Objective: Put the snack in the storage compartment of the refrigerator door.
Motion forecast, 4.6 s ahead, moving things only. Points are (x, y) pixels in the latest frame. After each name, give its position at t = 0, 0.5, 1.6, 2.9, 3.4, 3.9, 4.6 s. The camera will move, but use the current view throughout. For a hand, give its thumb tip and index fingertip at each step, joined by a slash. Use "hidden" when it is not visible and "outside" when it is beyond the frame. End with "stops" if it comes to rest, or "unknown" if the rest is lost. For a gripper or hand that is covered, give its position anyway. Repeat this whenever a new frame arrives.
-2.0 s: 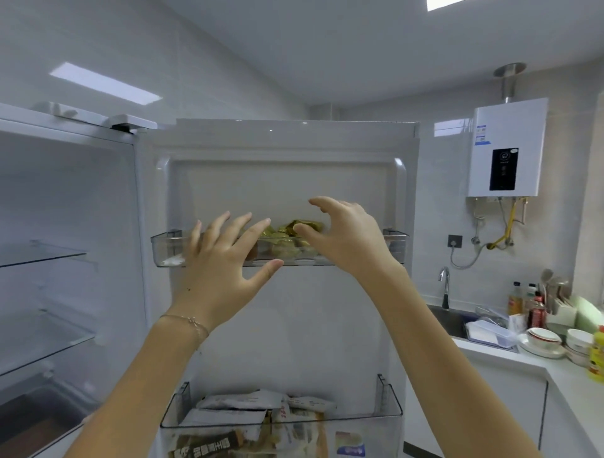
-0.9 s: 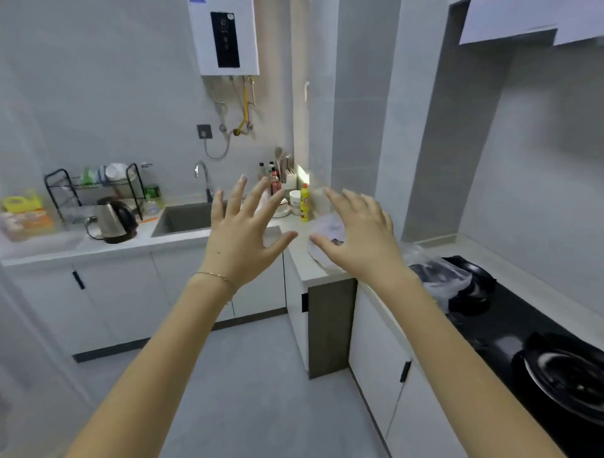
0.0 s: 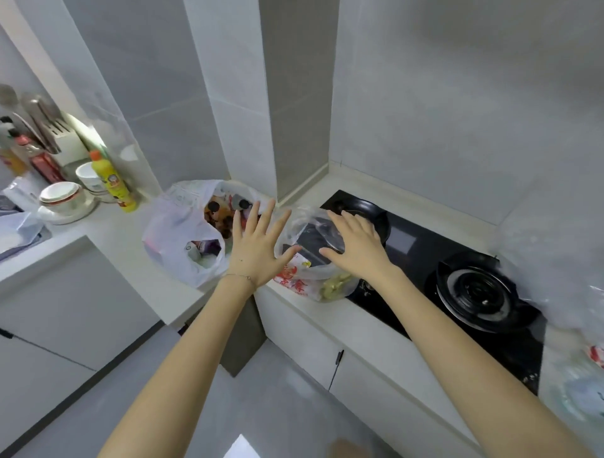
white and yellow nut snack pouch: hidden (302, 252) (299, 247) (309, 243) (280, 235) (268, 251) (270, 245)
long white snack bar with maroon logo: hidden hidden (289, 241) (289, 241) (289, 241) (287, 257) (296, 243)
left hand: (300, 243)/(288, 208) (307, 236)/(301, 217) (290, 266)/(284, 239) (298, 254)/(298, 259) (280, 238)/(280, 240) (267, 254)/(255, 260) (271, 247)/(264, 255)
right hand: (322, 246)/(331, 208) (315, 246)/(318, 223) (301, 253)/(307, 246) (312, 245)/(314, 248) (299, 241)/(295, 242) (293, 278)/(293, 271) (301, 256)/(306, 253)

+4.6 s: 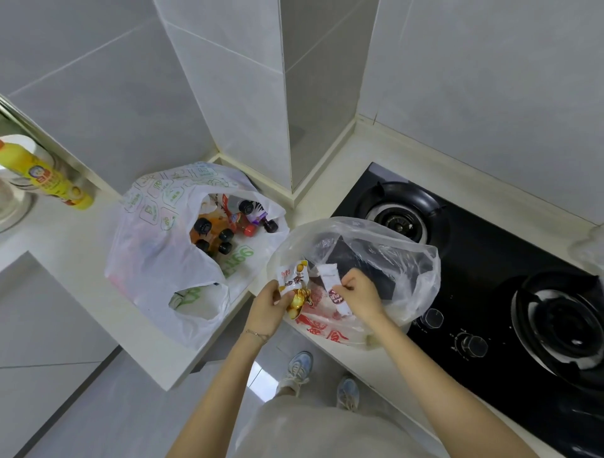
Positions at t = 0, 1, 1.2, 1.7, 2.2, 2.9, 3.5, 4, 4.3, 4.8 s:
white and yellow nut snack pouch: (295, 287) (305, 350) outside hidden hidden hidden hidden hidden hidden hidden
long white snack bar with maroon logo: (335, 290) (351, 318) (312, 413) outside hidden hidden hidden hidden hidden hidden
left hand: (297, 289)/(287, 299) (293, 341)/(290, 333) (263, 455)/(262, 455) outside unknown
right hand: (336, 289)/(343, 286) (337, 316)/(335, 293) (302, 404)/(295, 378) outside unknown

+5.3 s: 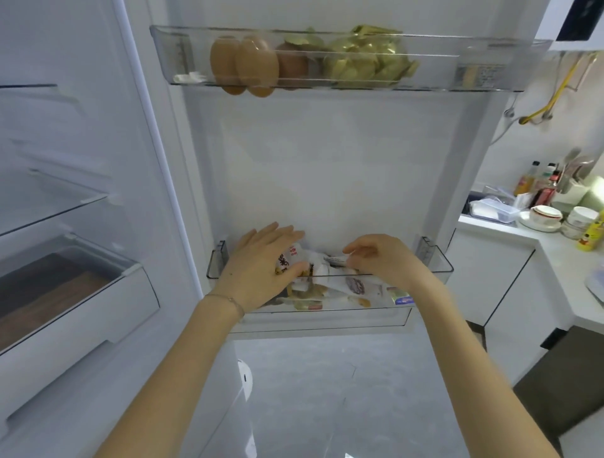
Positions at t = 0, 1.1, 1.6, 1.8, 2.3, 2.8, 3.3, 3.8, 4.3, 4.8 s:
left hand: (306, 261)/(303, 229) outside outside outside outside outside outside outside outside outside
right hand: (348, 259)/(342, 254) outside outside outside outside outside outside outside outside outside

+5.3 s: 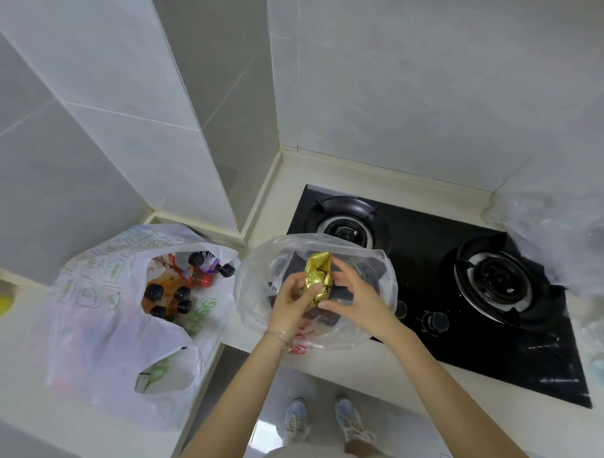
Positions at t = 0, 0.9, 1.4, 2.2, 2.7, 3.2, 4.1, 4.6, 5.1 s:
gold foil snack packet: (318, 276) outside outside hidden hidden hidden hidden hidden hidden
left hand: (322, 284)/(316, 278) outside unknown
right hand: (318, 306)/(328, 258) outside unknown

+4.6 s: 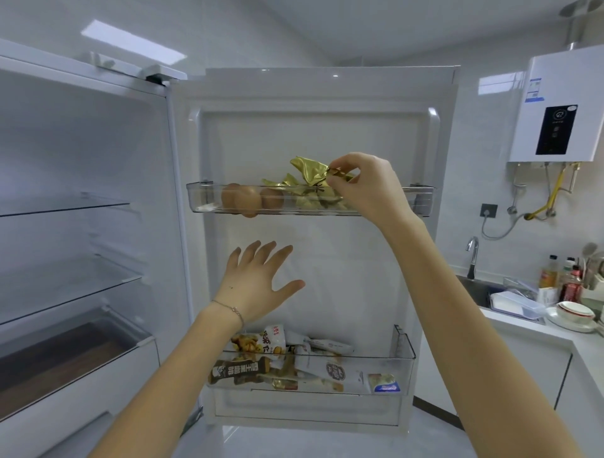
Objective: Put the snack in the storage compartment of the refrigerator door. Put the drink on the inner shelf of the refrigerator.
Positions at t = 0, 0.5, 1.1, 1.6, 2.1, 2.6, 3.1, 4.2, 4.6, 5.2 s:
left hand: (304, 281)/(290, 242) (354, 301)/(342, 259) (548, 372)/(507, 317) outside outside outside outside outside outside outside
right hand: (329, 174)/(328, 166) (367, 228)/(380, 189) (592, 364)/outside outside outside outside outside outside outside outside

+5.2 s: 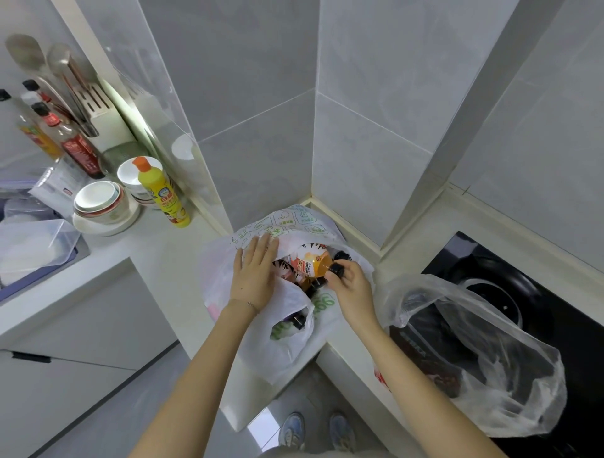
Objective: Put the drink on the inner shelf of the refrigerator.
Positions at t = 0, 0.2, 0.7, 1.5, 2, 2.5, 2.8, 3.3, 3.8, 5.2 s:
orange drink bottle with black cap: (312, 263) (314, 259) (316, 245) (196, 301) (200, 358) (203, 358) (197, 355) stops
pink-labelled drink bottle with black cap: (293, 276) (293, 276) (293, 276) (293, 276) (293, 276) (293, 276) (293, 276) (293, 276) (293, 276) (260, 290)
left hand: (267, 267)/(272, 234) (309, 273)/(309, 234) (328, 255)/(314, 228) (219, 299)/(183, 271) (222, 362)/(188, 345) (227, 362)/(191, 342) (220, 346)/(175, 321) (273, 307)/(271, 285) (264, 307)/(243, 290) (244, 292)/(231, 274)
right hand: (327, 275)/(332, 263) (325, 264)/(330, 253) (340, 248)/(340, 237) (214, 327)/(205, 288) (216, 369)/(207, 344) (275, 306)/(285, 281) (280, 309)/(284, 286) (292, 297)/(278, 292) (282, 259)/(275, 241) (251, 286)/(254, 280)

